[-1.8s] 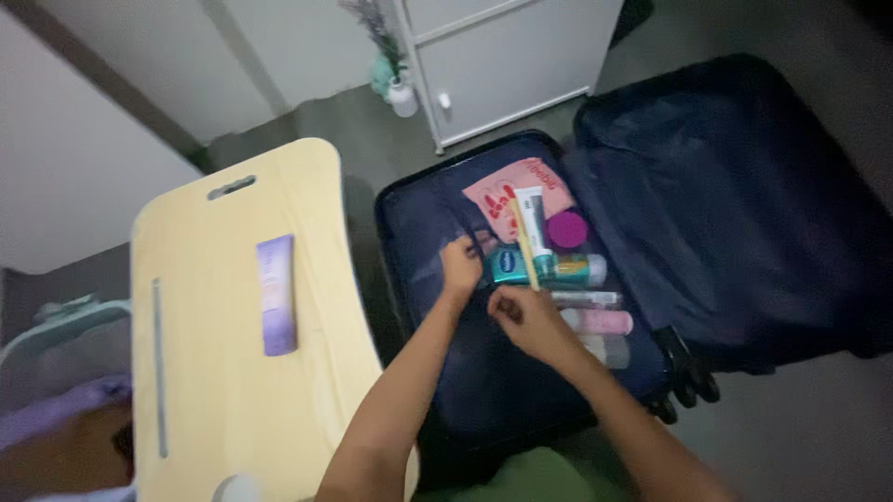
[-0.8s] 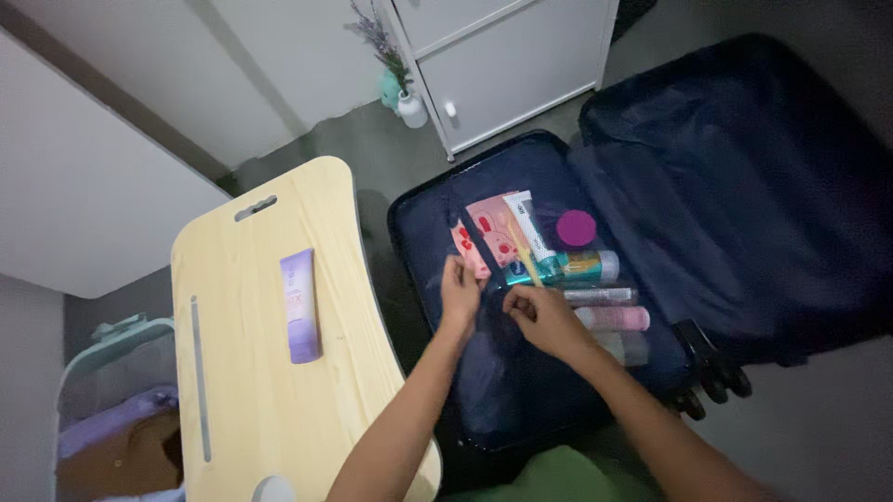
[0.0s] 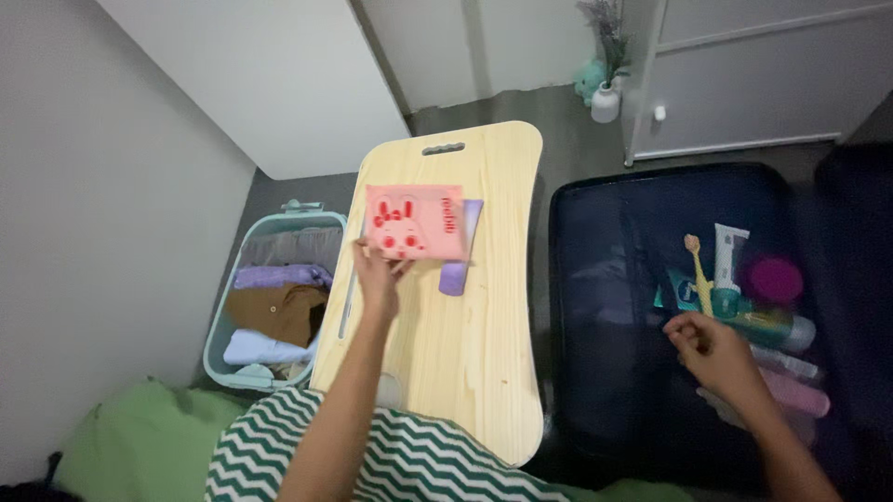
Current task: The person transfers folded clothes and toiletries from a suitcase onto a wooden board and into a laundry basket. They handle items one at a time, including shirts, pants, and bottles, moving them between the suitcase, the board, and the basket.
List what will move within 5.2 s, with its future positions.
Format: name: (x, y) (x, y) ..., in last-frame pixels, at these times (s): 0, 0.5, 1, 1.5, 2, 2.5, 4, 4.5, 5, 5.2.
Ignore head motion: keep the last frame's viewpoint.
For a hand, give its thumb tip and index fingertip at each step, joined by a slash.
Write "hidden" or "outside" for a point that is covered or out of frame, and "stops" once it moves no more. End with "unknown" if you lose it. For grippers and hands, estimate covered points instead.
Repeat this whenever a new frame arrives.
pink bunny-print packet: (414, 222) (413, 225) (409, 203) stops
teal Vaseline lotion tube: (735, 314) (735, 314) (735, 314) (735, 314) (735, 314) (692, 305) (536, 327) (373, 252) (391, 244) (395, 246)
lavender tube: (456, 261) (456, 261) (460, 221) stops
left hand: (373, 242)/(376, 241) (377, 241)/(355, 229) (484, 256)/(456, 212) (523, 258)/(514, 219) (633, 302)/(633, 275) (620, 285)/(611, 288) (484, 339)/(480, 339) (322, 242)/(315, 241) (354, 250)/(349, 251) (362, 247)/(351, 250)
right hand: (672, 338)/(668, 331) (670, 339)/(664, 333) (676, 341)/(671, 337) (665, 339)/(660, 331) (664, 337)/(677, 337) (667, 338)/(680, 338) (683, 333)/(686, 332) (672, 334)/(681, 338) stops

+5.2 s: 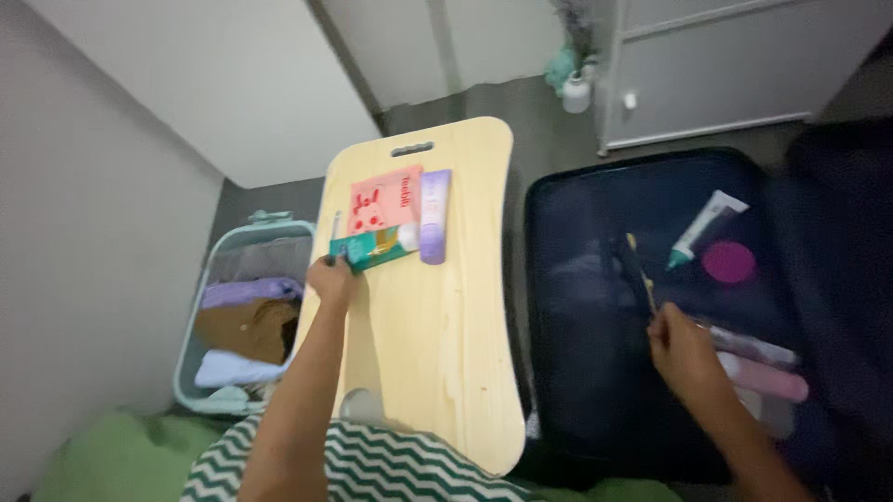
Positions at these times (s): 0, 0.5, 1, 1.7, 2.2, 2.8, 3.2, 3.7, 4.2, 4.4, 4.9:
yellow toothbrush: (646, 280) (646, 280) (638, 276) (524, 284) (378, 283) (391, 299) stops
white toothpaste tube with green cap: (705, 227) (705, 227) (705, 227) (705, 227) (705, 227) (705, 227) (705, 227) (660, 254) (455, 265) (418, 290) (403, 280)
left hand: (340, 250)/(329, 253) (589, 277)/(601, 268) (619, 282)/(596, 281) (505, 273)/(498, 269) (375, 275)/(371, 280) (519, 293)/(528, 292) (684, 290)/(653, 254) (610, 280)/(603, 265) (402, 283)/(404, 268) (373, 303)/(375, 290) (364, 301)/(363, 289)
right hand: (650, 326)/(659, 324) (635, 329)/(655, 326) (641, 326)/(656, 324) (654, 331)/(660, 333) (650, 340)/(665, 343) (642, 333)/(657, 336) (649, 326)/(657, 328) (649, 331)/(661, 332) (649, 338)/(663, 345) (659, 338)/(673, 346) (668, 342)/(685, 356)

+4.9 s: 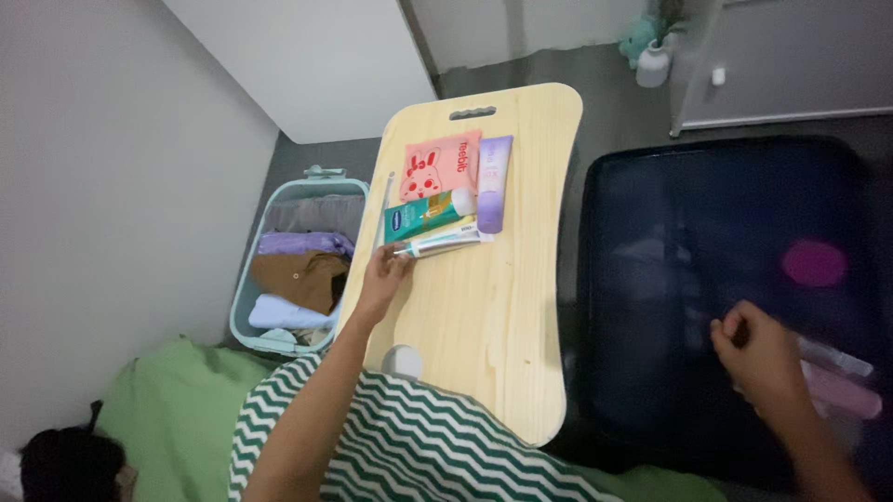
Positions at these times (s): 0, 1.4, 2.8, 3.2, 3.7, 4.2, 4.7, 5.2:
jar with magenta lid: (813, 264) (767, 263) (534, 174) (524, 158) stops
slim clear spray bottle with silver top: (836, 358) (836, 358) (836, 358) (836, 358) (836, 358) (730, 320) (748, 327) (742, 322)
left hand: (404, 259)/(404, 248) (769, 291)/(750, 240) (549, 190)/(521, 160) (581, 217)/(579, 196) (702, 330)/(717, 301) (674, 321)/(677, 297) (681, 320)/(689, 295) (692, 328)/(693, 302)
right hand: (712, 327)/(728, 342) (689, 332)/(705, 332) (703, 331)/(721, 345) (681, 335)/(704, 337) (692, 328)/(700, 327) (693, 334)/(707, 341) (693, 332)/(711, 344) (695, 333)/(720, 346)

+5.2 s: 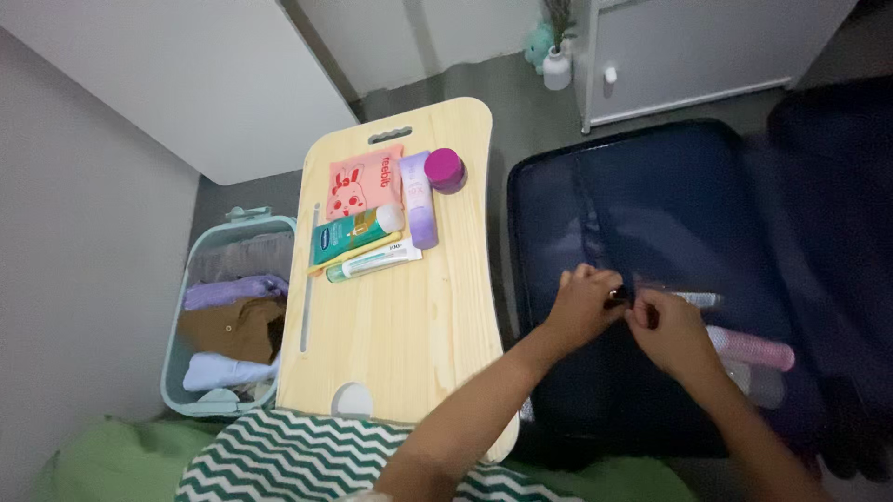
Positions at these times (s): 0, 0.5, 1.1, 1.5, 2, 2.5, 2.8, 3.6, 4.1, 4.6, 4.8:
slim clear spray bottle with silver top: (667, 297) (513, 243) (422, 179) (430, 178) stops
pink bottle with white pump: (751, 349) (751, 349) (751, 349) (751, 349) (751, 349) (726, 338) (707, 331) (460, 220) (438, 213) stops
left hand: (625, 311)/(622, 285) (506, 256)/(496, 229) (420, 186)/(406, 146) (456, 200)/(432, 175) (658, 339)/(692, 313) (642, 329)/(664, 312) (623, 329)/(629, 318) (440, 238)/(431, 228) (429, 211)/(413, 201) (469, 242)/(448, 232) (601, 324)/(612, 315)
right hand: (628, 315)/(650, 324) (637, 312)/(660, 324) (624, 311)/(647, 324) (619, 311)/(635, 322) (618, 310)/(628, 314) (629, 312)/(642, 315) (625, 314)/(649, 319) (638, 315)/(659, 328) (634, 314)/(656, 327) (626, 315)/(651, 327) (624, 310)/(635, 318)

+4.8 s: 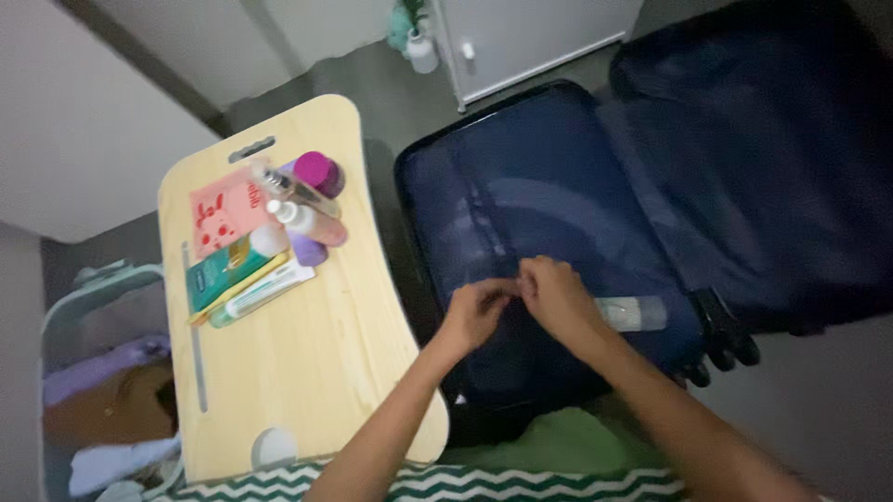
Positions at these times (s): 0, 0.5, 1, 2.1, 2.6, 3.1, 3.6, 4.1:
clear bottle with white nozzle: (629, 314) (629, 314) (612, 293) (491, 287) (319, 328) (121, 178) (243, 127) (269, 125)
left hand: (506, 299)/(514, 287) (537, 321)/(563, 304) (538, 293)/(550, 266) (462, 295)/(469, 271) (313, 336)/(305, 313) (136, 168)/(120, 184) (245, 116)/(230, 123) (270, 115)/(254, 114)
right hand: (523, 280)/(533, 286) (532, 280)/(537, 281) (533, 274)/(544, 277) (534, 277)/(543, 274) (547, 281)/(556, 285) (550, 279)/(559, 283) (543, 285)/(553, 290) (539, 285)/(549, 288)

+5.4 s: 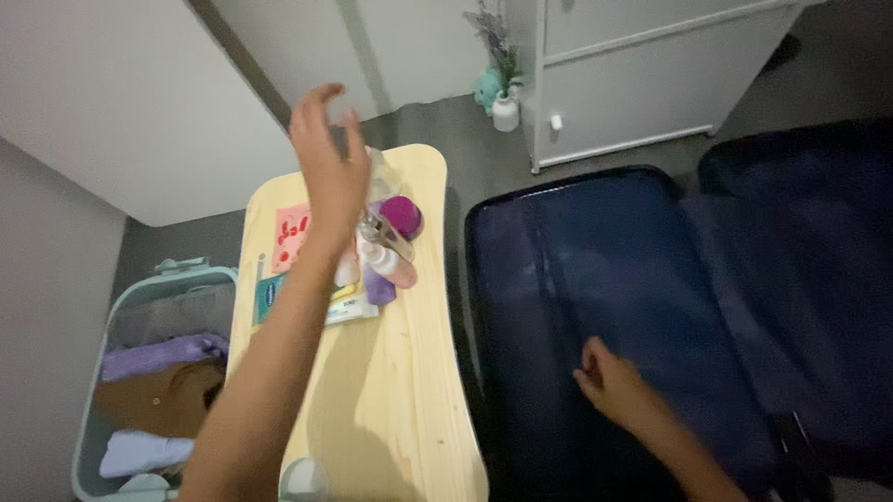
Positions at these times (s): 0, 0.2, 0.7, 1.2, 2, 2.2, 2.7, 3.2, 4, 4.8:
left hand: (350, 122)/(335, 100) (499, 282)/(511, 273) (499, 249)/(508, 228) (493, 223)/(500, 207) (481, 215)/(485, 204) (483, 211)/(486, 204) (495, 215)/(495, 209) (480, 216)/(478, 217) (492, 357)/(496, 357) (499, 435)/(497, 430)
right hand: (573, 374)/(585, 369) (572, 386)/(578, 364) (577, 385)/(577, 376) (578, 385)/(578, 375) (606, 337)/(602, 332) (601, 338)/(599, 331) (595, 350)/(592, 340) (598, 353)/(596, 343) (602, 356)/(599, 346) (519, 473)/(512, 441)

